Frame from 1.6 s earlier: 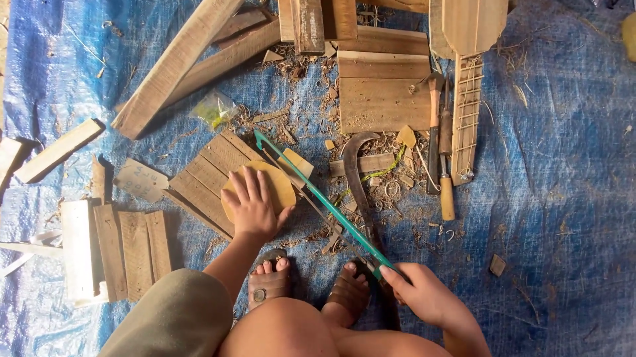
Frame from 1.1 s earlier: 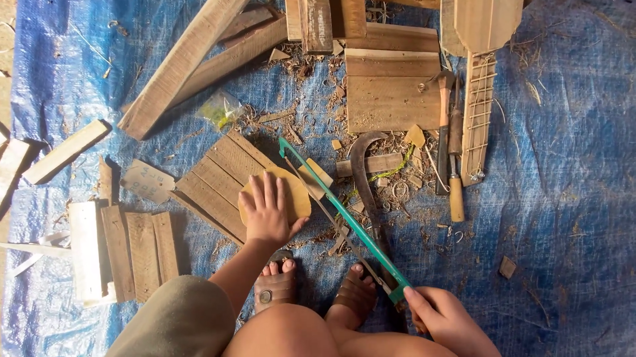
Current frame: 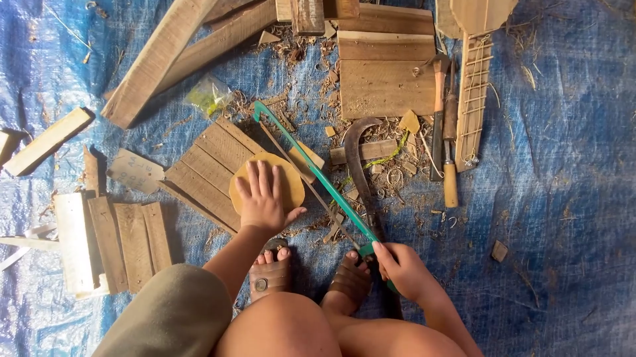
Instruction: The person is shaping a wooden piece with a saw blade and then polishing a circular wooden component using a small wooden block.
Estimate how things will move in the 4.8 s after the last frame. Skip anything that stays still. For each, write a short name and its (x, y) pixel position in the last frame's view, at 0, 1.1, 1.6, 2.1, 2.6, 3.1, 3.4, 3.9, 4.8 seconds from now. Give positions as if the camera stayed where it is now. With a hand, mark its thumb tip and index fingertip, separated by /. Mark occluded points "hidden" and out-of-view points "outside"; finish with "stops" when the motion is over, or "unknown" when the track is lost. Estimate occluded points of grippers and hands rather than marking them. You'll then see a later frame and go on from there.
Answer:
green-framed hacksaw: (324, 185) (331, 204) (344, 198) (342, 197) (322, 191) (316, 178) (316, 181) (338, 214) (317, 195)
right hand: (377, 245)/(382, 273) (380, 272)/(380, 295) (402, 253)/(415, 281) (400, 247)/(412, 278) (374, 256)/(371, 273) (373, 227)/(383, 264) (371, 235)/(379, 268) (396, 281)/(401, 305) (368, 267)/(368, 285)

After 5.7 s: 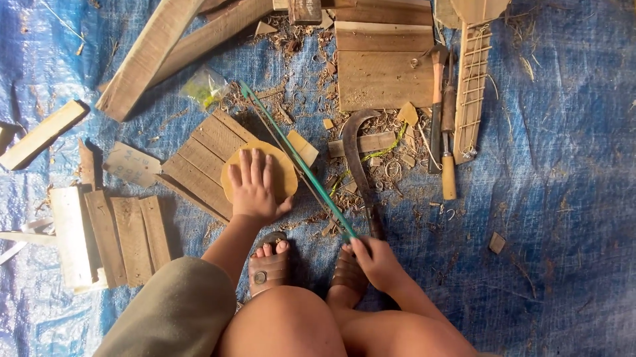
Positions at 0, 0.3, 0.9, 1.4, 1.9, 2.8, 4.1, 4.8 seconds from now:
green-framed hacksaw: (306, 176) (336, 200) (281, 134) (335, 192) (293, 155) (279, 125) (318, 184) (279, 132)
right hand: (352, 239)/(353, 265) (397, 262)/(403, 295) (325, 197)/(330, 225) (392, 255)/(398, 282) (339, 225)/(340, 242) (325, 195)/(331, 226) (370, 254)/(371, 272) (328, 195)/(336, 225)

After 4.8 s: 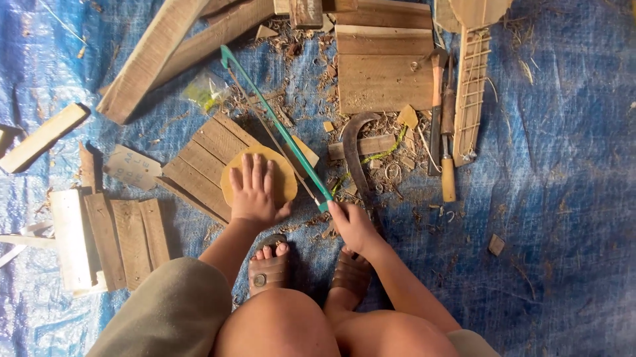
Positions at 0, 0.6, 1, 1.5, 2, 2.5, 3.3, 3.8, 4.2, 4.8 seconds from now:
green-framed hacksaw: (282, 139) (328, 189) (284, 142) (329, 198) (305, 177) (328, 187) (316, 179) (303, 162) (305, 159) (301, 155)
left hand: (293, 204)/(270, 162) (290, 204)/(272, 161) (294, 201)/(270, 159) (289, 198)/(267, 159) (291, 192)/(266, 156) (299, 206)/(283, 166) (297, 205)/(280, 164) (299, 209)/(278, 165) stops
right hand: (330, 202)/(337, 232) (383, 246)/(394, 284) (329, 211)/(338, 240) (389, 262)/(392, 285) (357, 243)/(352, 256) (379, 249)/(381, 279) (366, 244)/(366, 268) (347, 229)/(352, 258) (354, 225)/(355, 251) (349, 222)/(352, 249)

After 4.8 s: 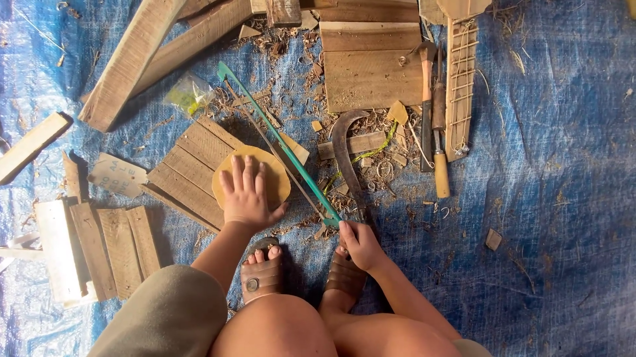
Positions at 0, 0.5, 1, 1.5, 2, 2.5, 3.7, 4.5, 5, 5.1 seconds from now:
green-framed hacksaw: (287, 156) (311, 197) (303, 188) (277, 151) (264, 133) (299, 182) (288, 165) (274, 144) (323, 193) (306, 177)
right hand: (339, 222)/(344, 249) (363, 267)/(366, 284) (355, 253)/(355, 269) (329, 218)/(335, 245) (316, 203)/(318, 228) (350, 253)/(351, 269) (341, 222)/(346, 256) (328, 214)/(331, 235) (384, 255)/(394, 284) (367, 233)/(376, 264)

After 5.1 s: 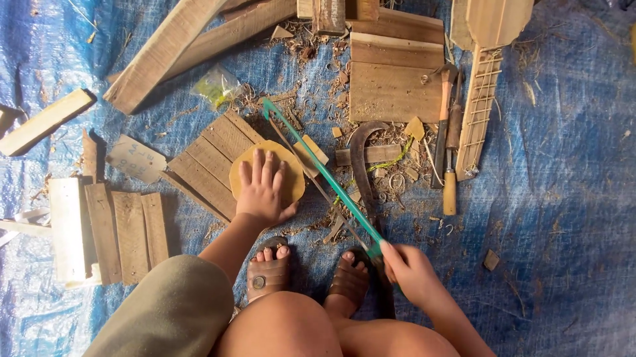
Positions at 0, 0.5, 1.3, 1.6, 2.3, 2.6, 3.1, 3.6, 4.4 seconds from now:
green-framed hacksaw: (329, 183) (319, 176) (302, 146) (337, 214) (308, 170) (344, 215) (293, 140) (342, 213) (322, 187)
right hand: (384, 245)/(391, 278) (368, 244)/(371, 279) (346, 218)/(350, 251) (391, 288)/(390, 310) (351, 243)/(347, 258) (401, 288)/(402, 311) (343, 210)/(345, 241) (400, 283)/(404, 307) (370, 252)/(369, 273)

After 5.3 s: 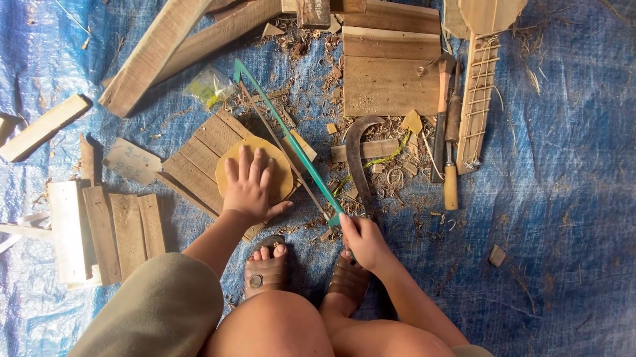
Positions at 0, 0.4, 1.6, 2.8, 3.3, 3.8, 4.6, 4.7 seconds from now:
green-framed hacksaw: (293, 149) (275, 126) (313, 170) (312, 178) (312, 183) (317, 187) (287, 146) (301, 179)
right hand: (339, 216)/(345, 248) (320, 196)/(325, 227) (368, 224)/(378, 259) (364, 246)/(366, 269) (362, 254)/(360, 272) (369, 254)/(374, 282) (334, 218)/(336, 247) (344, 243)/(350, 273)

